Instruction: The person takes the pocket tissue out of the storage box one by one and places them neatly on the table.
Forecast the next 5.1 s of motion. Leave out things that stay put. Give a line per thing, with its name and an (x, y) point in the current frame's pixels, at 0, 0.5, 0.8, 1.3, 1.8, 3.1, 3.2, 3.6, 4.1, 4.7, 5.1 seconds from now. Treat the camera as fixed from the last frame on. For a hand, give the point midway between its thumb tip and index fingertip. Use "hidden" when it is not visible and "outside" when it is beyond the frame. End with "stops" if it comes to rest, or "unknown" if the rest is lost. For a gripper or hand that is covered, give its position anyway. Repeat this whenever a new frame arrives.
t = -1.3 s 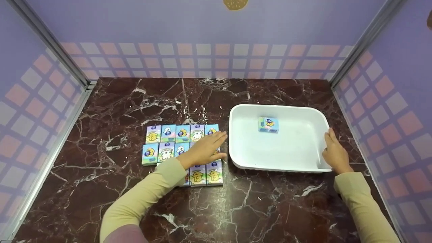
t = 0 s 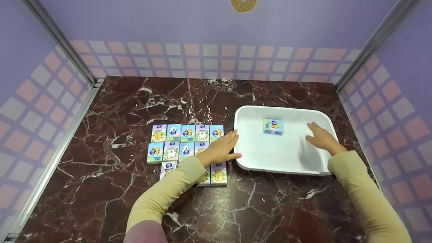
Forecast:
blue pocket tissue pack: (273, 126) (273, 126) (272, 126) (262, 134) (260, 141) (260, 141) (260, 141) (261, 142) (264, 145) (264, 149) (261, 147)
right hand: (305, 127) (278, 119) (271, 123) (264, 130) (273, 128) (326, 138) stops

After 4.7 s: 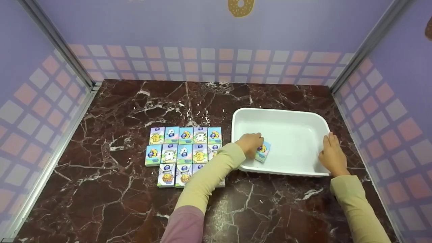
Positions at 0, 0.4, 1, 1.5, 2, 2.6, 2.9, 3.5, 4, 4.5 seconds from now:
blue pocket tissue pack: (262, 151) (259, 148) (246, 142) (227, 149) (202, 156) (183, 161) (171, 166) (158, 172) (151, 173) hidden
left hand: (253, 146) (251, 145) (239, 140) (221, 146) (199, 153) (180, 159) (167, 164) (154, 169) (146, 169) unknown

